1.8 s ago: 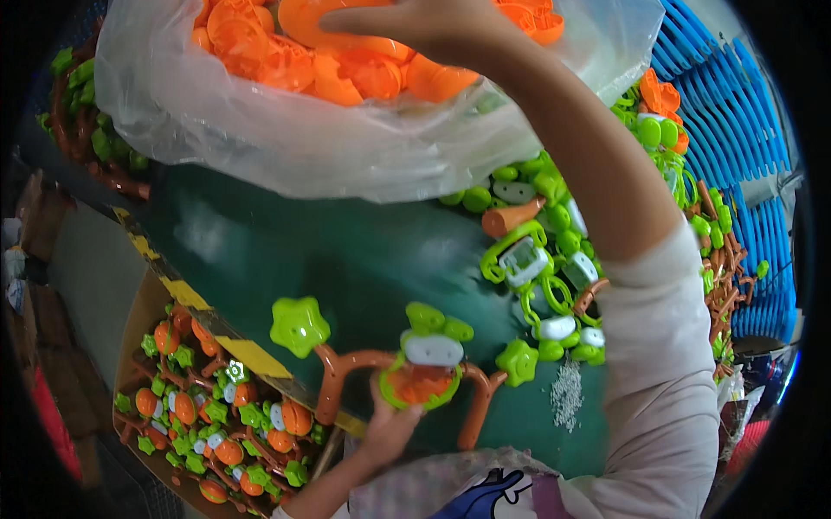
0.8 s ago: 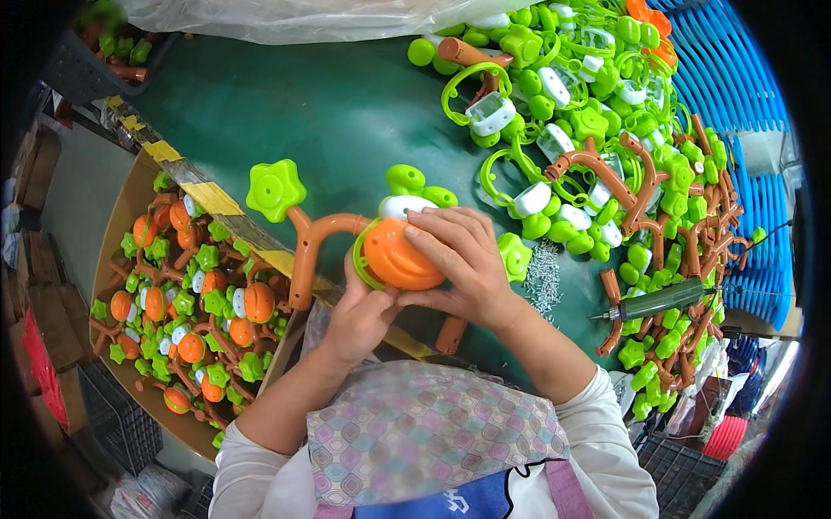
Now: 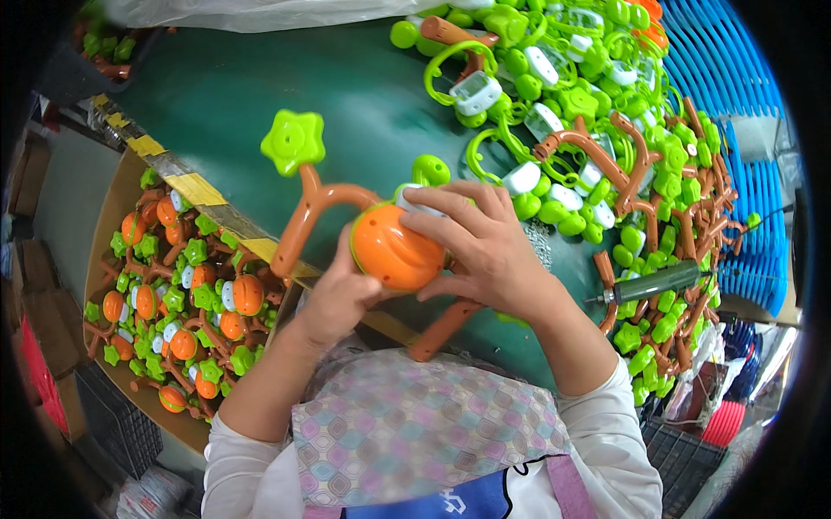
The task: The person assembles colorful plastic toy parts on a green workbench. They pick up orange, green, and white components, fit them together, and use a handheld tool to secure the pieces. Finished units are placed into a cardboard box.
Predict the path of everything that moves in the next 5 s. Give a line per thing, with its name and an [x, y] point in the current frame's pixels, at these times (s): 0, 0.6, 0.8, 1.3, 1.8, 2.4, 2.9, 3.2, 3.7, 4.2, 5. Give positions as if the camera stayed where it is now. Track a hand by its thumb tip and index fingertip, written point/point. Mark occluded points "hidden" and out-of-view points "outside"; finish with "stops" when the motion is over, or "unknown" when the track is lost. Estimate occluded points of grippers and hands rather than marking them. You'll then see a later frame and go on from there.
green toy frame with two brown branch handles: [396, 240] [420, 245] [419, 245] [442, 253] [440, 254] [442, 254] [434, 258] [436, 256] [441, 254] [449, 250] [472, 244]
orange domed shell: [396, 247] [414, 248] [412, 246] [436, 255] [435, 256] [437, 257] [428, 259] [430, 259] [437, 257] [444, 253] [468, 258]
dark green electric screwdriver: [653, 283] [653, 283] [653, 283] [653, 283] [653, 283] [653, 283] [651, 281] [672, 294] [612, 332] [651, 311] [645, 284]
left hand: [380, 268]/[382, 212] [420, 235]/[407, 213] [416, 231]/[404, 209] [449, 247]/[430, 219] [449, 251]/[431, 219] [447, 254]/[430, 219] [429, 260]/[420, 219] [440, 256]/[422, 221] [453, 255]/[431, 223] [462, 248]/[439, 226] [478, 274]/[495, 248]
right hand: [431, 291]/[408, 219] [526, 308]/[529, 299] [496, 357]/[500, 350] [479, 310]/[475, 299] [457, 292]/[459, 285] [457, 301]/[480, 279] [661, 283]/[658, 277] [679, 297]/[670, 270] [605, 383]/[562, 286] [679, 365]/[643, 226] [684, 322]/[663, 232]

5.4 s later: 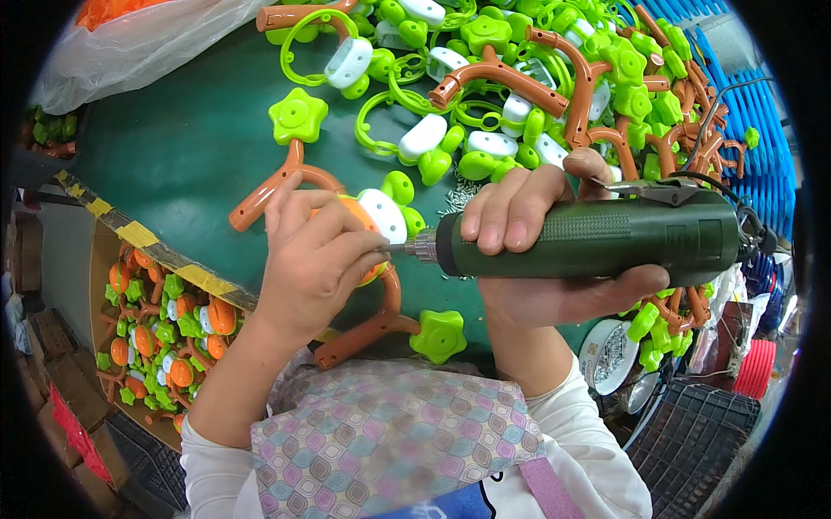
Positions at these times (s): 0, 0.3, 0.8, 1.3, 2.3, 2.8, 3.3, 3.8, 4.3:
green toy frame with two brown branch handles: [362, 230] [362, 230] [352, 236] [358, 235] [360, 270] [353, 235] [357, 239] [346, 241] [348, 237]
dark green electric screwdriver: [584, 239] [594, 252] [561, 200] [492, 168] [412, 195] [586, 340] [602, 269] [509, 247] [493, 196]
left hand: [374, 259]/[374, 245] [372, 259]/[371, 245] [342, 246]/[337, 230] [348, 244]/[343, 230] [381, 271]/[338, 196] [371, 273]/[322, 195] [374, 274]/[379, 240] [339, 241]/[331, 233] [368, 255]/[313, 196]
right hand: [674, 297]/[585, 132] [667, 339]/[572, 138] [603, 283]/[453, 128] [574, 320]/[390, 117] [452, 346]/[289, 198] [639, 391]/[453, 184] [666, 309]/[542, 160] [635, 343]/[429, 105] [606, 290]/[401, 78]

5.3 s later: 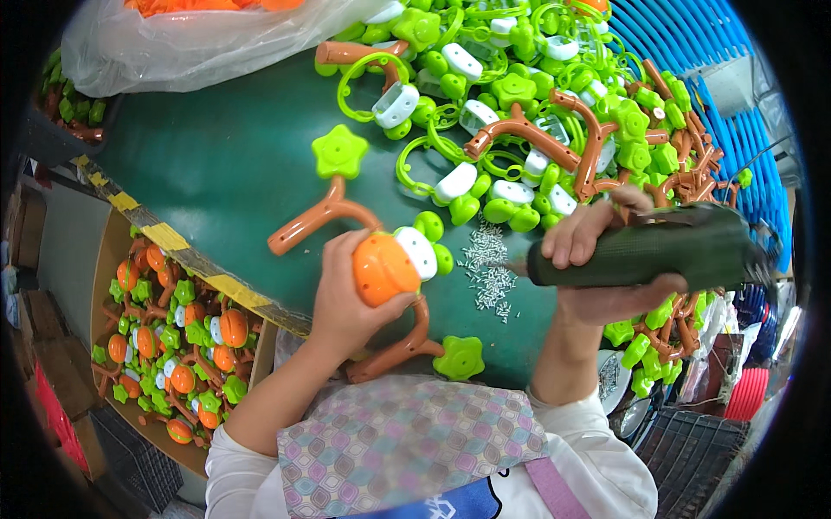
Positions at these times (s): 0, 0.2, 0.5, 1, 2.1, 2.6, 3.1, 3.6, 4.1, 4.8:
green toy frame with two brown branch handles: [390, 265] [260, 269] [108, 324] hidden hidden hidden hidden hidden hidden hidden
orange domed shell: [384, 270] [255, 278] [110, 329] hidden hidden hidden hidden hidden hidden hidden
dark green electric screwdriver: [639, 250] [615, 259] [618, 255] [627, 278] stops
green ring with white eye piece: [382, 97] [382, 97] [382, 97] [377, 106] [359, 229] [346, 204] [353, 209] [350, 202] stops
brown branch with green star: hidden hidden hidden hidden [122, 109] [180, 181] [261, 211] [271, 210] stops
brown forked branch piece: [366, 54] [366, 54] [366, 54] [366, 54] [366, 54] [366, 54] [366, 54] [376, 59] [415, 92] [452, 117]
left hand: [405, 296]/[361, 232] [260, 295]/[207, 257] [101, 326]/[94, 328] [313, 156]/[303, 129] [152, 124]/[150, 122] [215, 181]/[203, 150] [297, 216]/[303, 195] [344, 244]/[344, 221] [346, 88]/[366, 89] [401, 99]/[404, 84]
right hand: [684, 300]/[615, 181] [638, 254]/[597, 226] [636, 236]/[662, 235] [338, 93]/[344, 100] [349, 289]/[335, 265] [352, 259]/[339, 241] [371, 264]/[359, 252] [385, 77]/[377, 41] [429, 112]/[428, 69] [744, 219]/[748, 214]

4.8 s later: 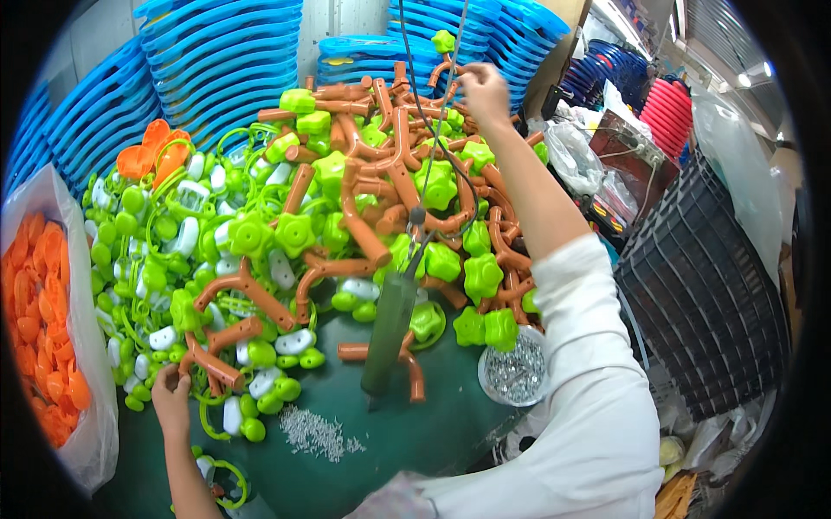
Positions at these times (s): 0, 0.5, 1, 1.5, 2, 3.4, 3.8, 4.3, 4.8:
brown branch with green star: hidden [385, 64] [537, 374] [340, 476] [308, 483] outside outside [284, 499] outside
left hand: [180, 382]/[172, 369] [149, 412]/[137, 398] [332, 479]/[290, 453] [367, 490]/[363, 489] [341, 495]/[328, 479] outside outside [259, 504]/[246, 499] outside/[254, 517]
right hand: [456, 78]/[455, 67] [409, 68]/[419, 67] [538, 377]/[542, 329] outside/[331, 501] [294, 502]/[295, 489] outside outside [250, 494]/[258, 494] [251, 505]/[233, 491]

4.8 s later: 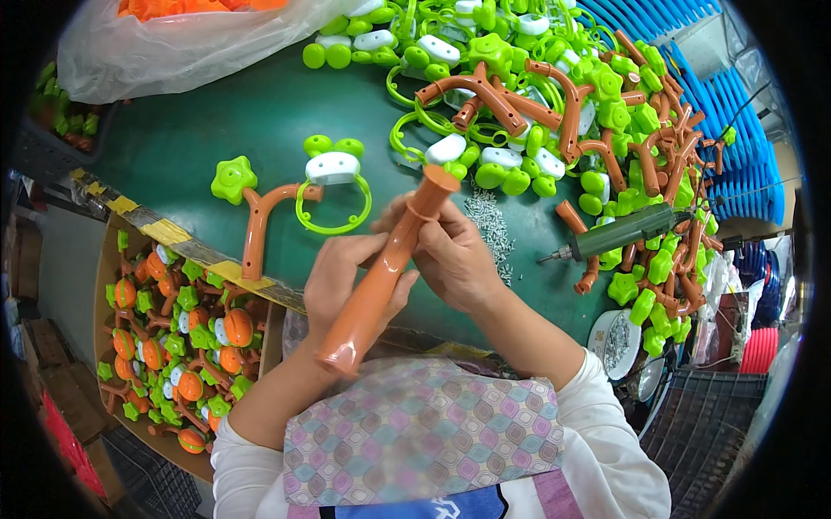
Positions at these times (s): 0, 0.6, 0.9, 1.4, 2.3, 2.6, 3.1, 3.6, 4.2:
green ring with white eye piece: [332, 189] [332, 189] [332, 189] [332, 189] [332, 189] [332, 189] [333, 186] [326, 207] [321, 216]
brown branch with green star: [258, 210] [258, 210] [258, 210] [258, 210] [258, 210] [258, 210] [258, 210] [251, 219] [242, 243]
brown branch with green star: [393, 259] [378, 280] [380, 280] [409, 303] [399, 349] [415, 362] [417, 270] [410, 218] [395, 225]
left hand: [410, 282]/[385, 240] [389, 280]/[381, 254] [387, 275]/[378, 252] [384, 328]/[405, 271] [383, 354]/[406, 312] [384, 364]/[388, 336] [335, 247]/[344, 219] [322, 251]/[320, 240] [325, 272]/[327, 251]
right hand: [422, 224]/[393, 197] [401, 269]/[393, 233] [386, 273]/[383, 231] [398, 319]/[381, 273] [406, 352]/[392, 362] [417, 360]/[393, 361] [410, 267]/[396, 239] [402, 234]/[385, 201] [375, 231]/[374, 206]

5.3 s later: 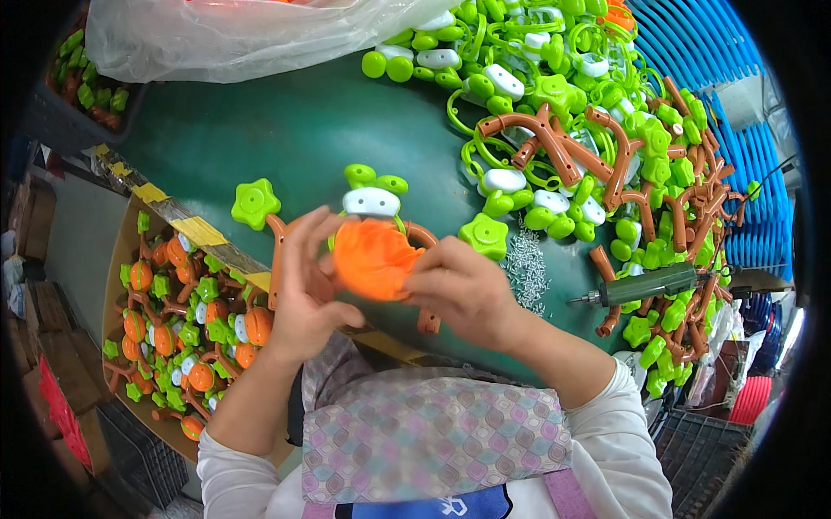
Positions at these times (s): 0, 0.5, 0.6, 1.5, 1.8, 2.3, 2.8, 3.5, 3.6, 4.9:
green ring with white eye piece: [371, 211] [374, 223] [380, 220] [346, 243] [360, 237] [352, 197] [337, 199] [395, 270] [394, 270] [378, 237]
brown branch with green star: [280, 234] [284, 222] [289, 220] [255, 214] [276, 208] [266, 189] [250, 205] [296, 246] [298, 242] [287, 231]
brown branch with green star: [428, 249] [439, 250] [440, 248] [415, 283] [429, 277] [420, 234] [410, 223] [446, 316] [445, 316] [445, 284]
orange hollow half shell: [375, 259] [373, 250] [375, 244] [347, 251] [361, 245] [348, 217] [336, 213] [387, 281] [386, 281] [375, 253]
orange domed shell: hidden hidden hidden hidden hidden hidden [350, 85] [347, 212] [349, 212] [492, 192]
left hand: [373, 310]/[341, 218] [356, 269]/[356, 258] [364, 283]/[357, 277] [327, 241]/[330, 215] [345, 238]/[347, 206] [334, 211]/[335, 187] [317, 209]/[324, 190] [374, 276]/[366, 238] [373, 276]/[366, 237] [363, 263]/[356, 228]
right hand: [418, 310]/[406, 296] [394, 286]/[393, 276] [397, 283]/[395, 271] [298, 220]/[309, 207] [311, 206]/[317, 191] outside [378, 94]/[387, 20] [335, 246]/[345, 231] [336, 245]/[344, 229] [443, 240]/[468, 236]

